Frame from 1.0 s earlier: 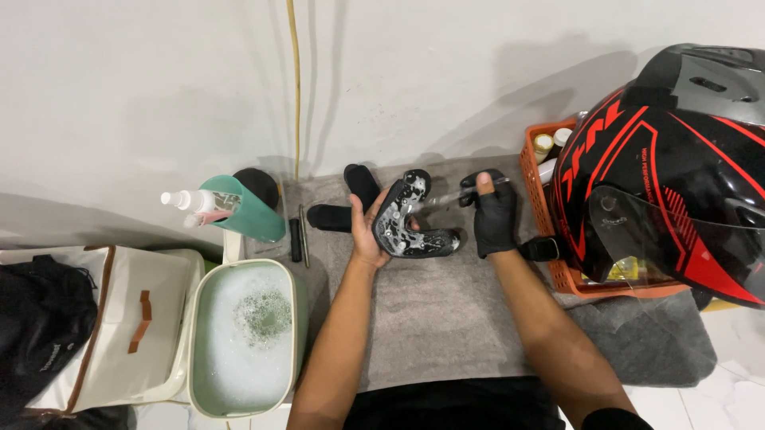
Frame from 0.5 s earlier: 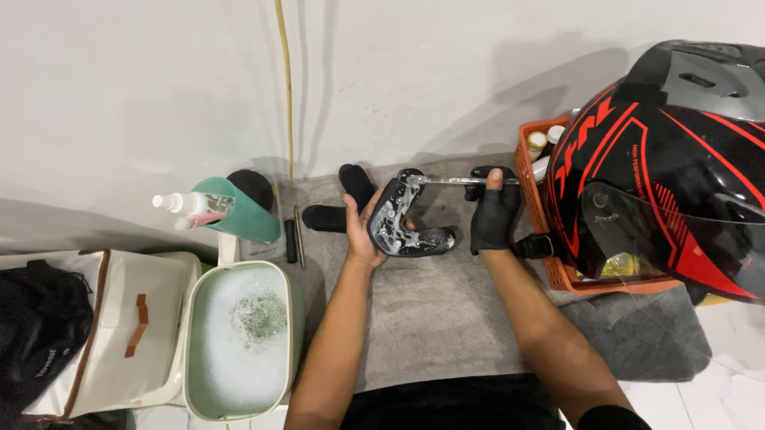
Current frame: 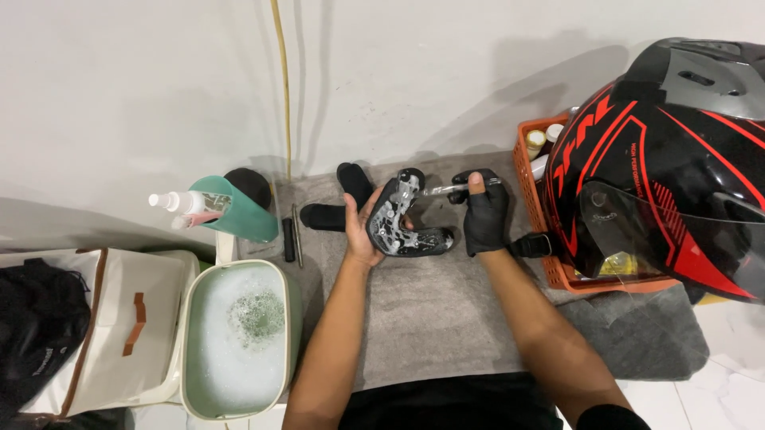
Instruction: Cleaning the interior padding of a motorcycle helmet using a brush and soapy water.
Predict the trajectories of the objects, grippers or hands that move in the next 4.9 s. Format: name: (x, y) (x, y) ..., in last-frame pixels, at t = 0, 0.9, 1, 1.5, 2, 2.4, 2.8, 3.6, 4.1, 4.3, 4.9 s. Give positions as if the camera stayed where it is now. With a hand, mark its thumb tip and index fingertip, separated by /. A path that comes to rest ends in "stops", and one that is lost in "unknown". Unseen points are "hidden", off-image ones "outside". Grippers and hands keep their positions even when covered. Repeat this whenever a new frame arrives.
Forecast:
clear-handled toothbrush: (452, 189) (444, 192) (444, 197) (451, 187) (446, 193) (441, 195) (444, 191) (429, 202) (428, 214) (429, 218) (447, 206)
right hand: (475, 169)/(458, 177) (462, 174)/(446, 183) (466, 172)/(451, 181) (471, 170)/(455, 178) (466, 171)/(451, 179) (461, 173)/(447, 181) (460, 171)/(447, 178) (438, 185)/(432, 192) (437, 186)/(430, 196) (436, 189)/(431, 201) (461, 174)/(448, 188)

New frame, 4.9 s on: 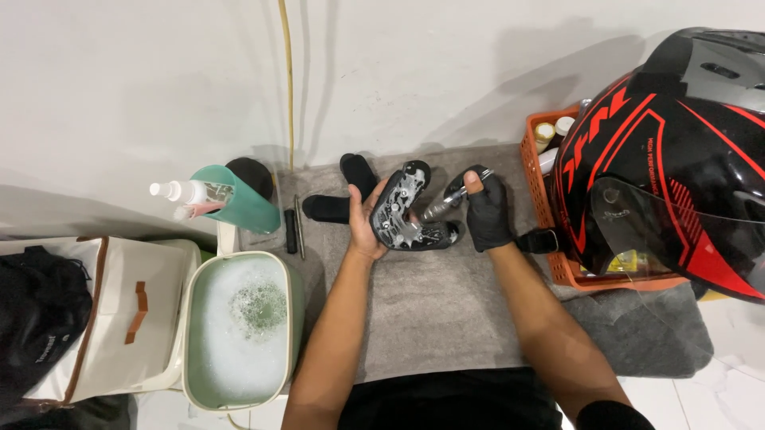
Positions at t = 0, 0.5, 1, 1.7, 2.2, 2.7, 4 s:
black U-shaped helmet cheek pad: (393, 217) (390, 218) (380, 217) (384, 218) (382, 218) (376, 216) (371, 216)
clear-handled toothbrush: (452, 198) (455, 197) (466, 199) (460, 203) (466, 201) (472, 197) (479, 196)
left hand: (345, 188)/(398, 177) (343, 188)/(396, 177) (328, 190)/(391, 175) (332, 190)/(393, 173) (330, 192)/(391, 174) (328, 194)/(388, 180) (325, 193)/(382, 188)
right hand: (467, 166)/(452, 180) (470, 164)/(458, 180) (485, 161)/(468, 181) (475, 166)/(462, 181) (484, 162)/(468, 180) (497, 160)/(475, 179) (516, 160)/(498, 181)

